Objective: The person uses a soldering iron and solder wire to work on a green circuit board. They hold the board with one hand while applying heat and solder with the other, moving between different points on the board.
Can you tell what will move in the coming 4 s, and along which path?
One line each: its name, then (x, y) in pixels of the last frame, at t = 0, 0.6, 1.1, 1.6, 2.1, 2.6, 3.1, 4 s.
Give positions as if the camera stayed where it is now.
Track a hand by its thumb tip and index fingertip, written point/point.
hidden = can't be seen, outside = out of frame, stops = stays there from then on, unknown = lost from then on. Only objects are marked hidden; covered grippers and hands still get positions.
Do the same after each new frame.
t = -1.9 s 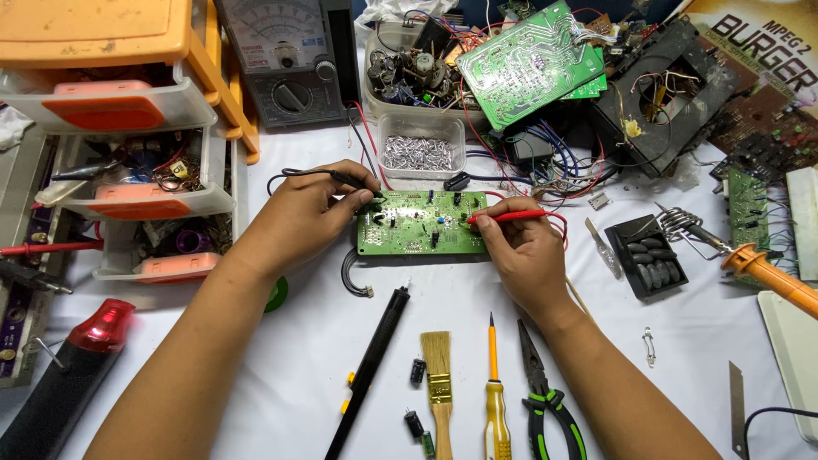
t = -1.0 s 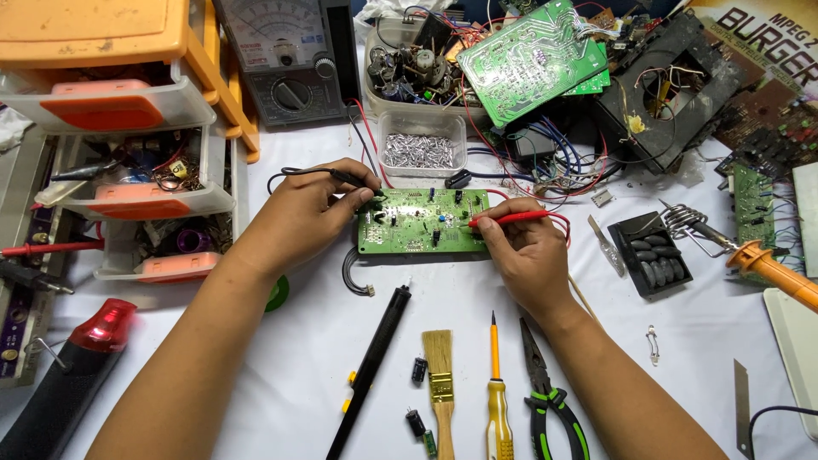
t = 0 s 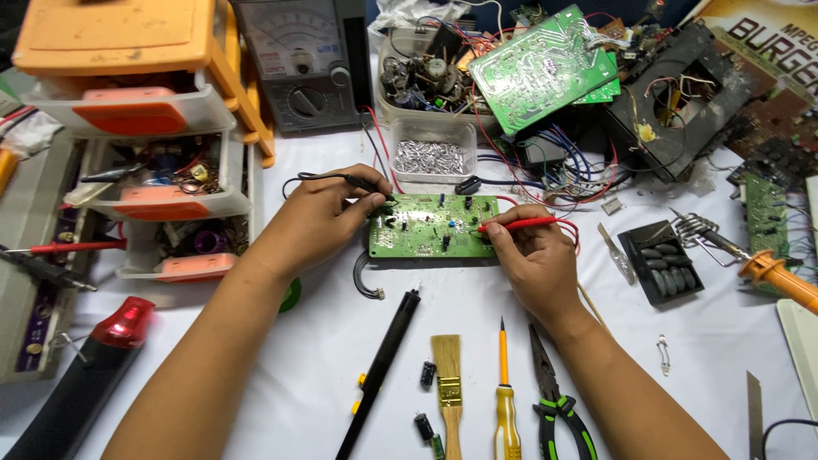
black multimeter probe: (360, 184) (360, 184) (361, 184) (362, 184) (362, 184) (337, 161) (329, 169) hidden
red multimeter probe: (519, 225) (518, 225) (546, 212) (545, 209) (543, 210) (570, 208) (567, 211) (537, 290)
left hand: (379, 196)/(388, 190) (381, 196)/(389, 192) (382, 197)/(387, 190) (380, 196)/(386, 191) (381, 194)/(387, 189) (359, 173)/(365, 163) (339, 190)/(319, 146) (330, 196)/(378, 161)
right hand: (496, 225)/(501, 222) (500, 227)/(506, 221) (526, 209)/(530, 206) (523, 206)/(529, 203) (518, 207)/(523, 204) (548, 210)/(547, 184) (571, 228)/(567, 196) (506, 330)/(479, 302)

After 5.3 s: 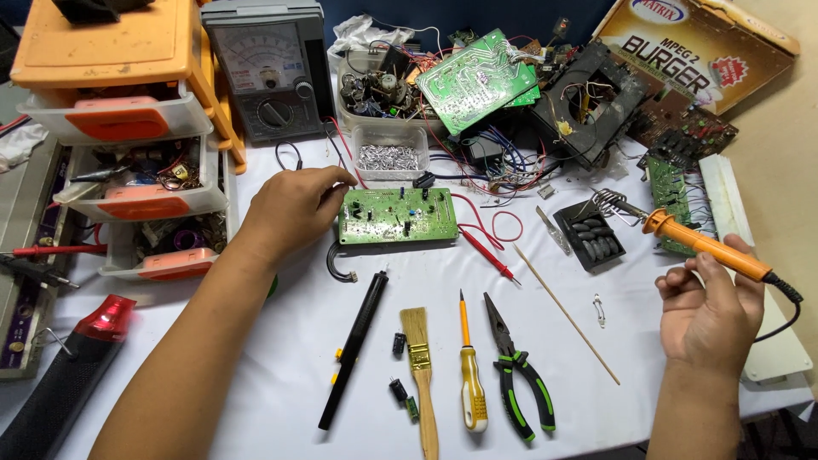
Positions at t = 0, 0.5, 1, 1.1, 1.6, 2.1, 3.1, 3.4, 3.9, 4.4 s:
orange soldering iron: (667, 226) (700, 230) (725, 147) (722, 198) (529, 193) (513, 194) (571, 184) (566, 190) (540, 189) (531, 200)
small green circuit board with cable: (397, 215) (397, 215) (397, 215) (397, 215) (403, 214) (392, 217) (382, 222) (385, 223) (367, 229) (368, 229)
left hand: (339, 192)/(354, 186) (340, 186)/(351, 177) (330, 154)/(340, 141) (340, 158)/(349, 140) (382, 257)/(382, 182) (365, 257)/(373, 182) (340, 257)/(350, 195) (361, 259)/(363, 182) (348, 271)/(337, 201) (344, 365)/(363, 357)
right hand: (704, 255)/(730, 237) (751, 236)/(737, 231) (760, 273)/(735, 267) (734, 237)/(726, 223) (534, 202)/(538, 182) (520, 201)/(519, 185) (599, 181)/(583, 181) (594, 183)/(574, 179) (564, 178)/(545, 175) (552, 191)/(541, 194)

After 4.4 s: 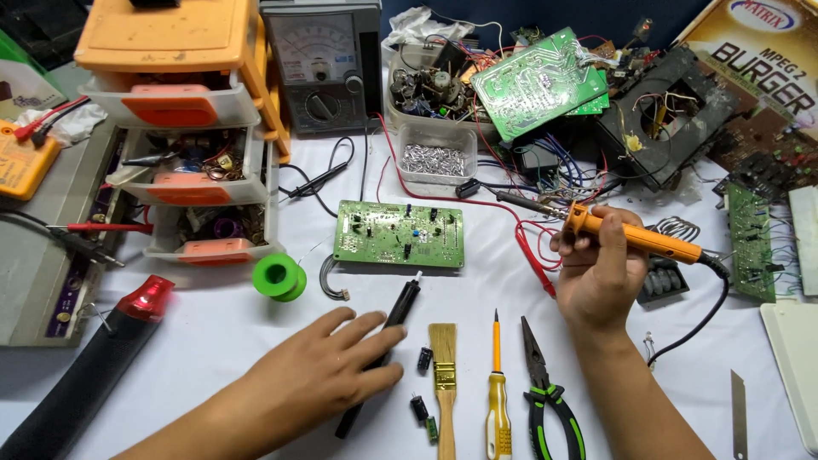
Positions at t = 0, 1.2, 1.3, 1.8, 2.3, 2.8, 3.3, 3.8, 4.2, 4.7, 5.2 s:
orange soldering iron: (585, 222) (562, 231) (562, 232) (563, 232) (558, 232) (552, 234) (550, 235) (555, 232) (564, 233) (552, 246) (544, 251)
black and yellow desoldering pump: (381, 351) (402, 367) stops
green solder wire spool: (277, 276) (313, 278) (313, 280) (308, 294) (379, 206) (381, 181) (397, 171) (390, 167) (398, 174) (417, 186) (418, 189)
left hand: (365, 376)/(386, 371) (286, 266)/(288, 277) (281, 277)/(287, 279) (293, 312)/(306, 273) (379, 237)/(387, 212) (388, 212)/(383, 192) (396, 212)/(386, 191) (397, 204)/(386, 189) (406, 215)/(406, 198) (416, 226)/(423, 205) (418, 230)/(427, 210)
right hand: (612, 217)/(598, 217) (585, 224)/(576, 226) (586, 225)/(575, 226) (586, 224)/(575, 225) (582, 224)/(569, 226) (574, 228)/(558, 221) (573, 232)/(558, 225) (579, 227)/(565, 222) (587, 233)/(577, 223) (572, 244)/(560, 239) (564, 250)/(555, 249)

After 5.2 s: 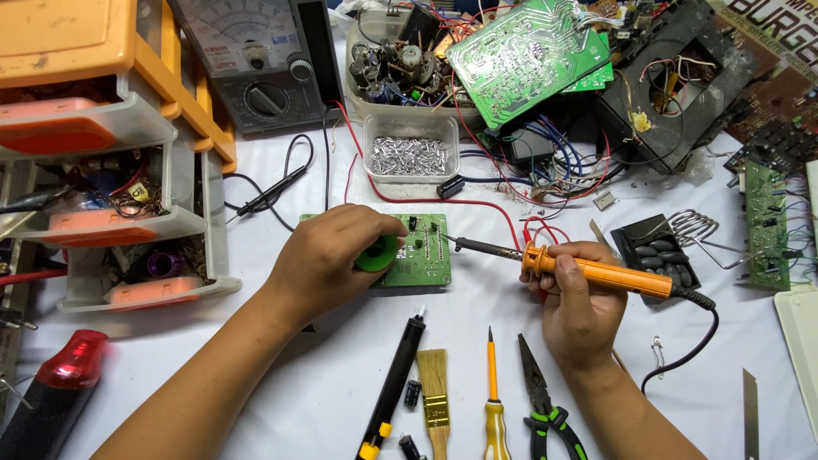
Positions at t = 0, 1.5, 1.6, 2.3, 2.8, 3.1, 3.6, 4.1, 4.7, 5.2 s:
green solder wire spool: (376, 252) (382, 257) (385, 258) (384, 259) (385, 260) (387, 261) (386, 261) (385, 260) (388, 261) (391, 264)

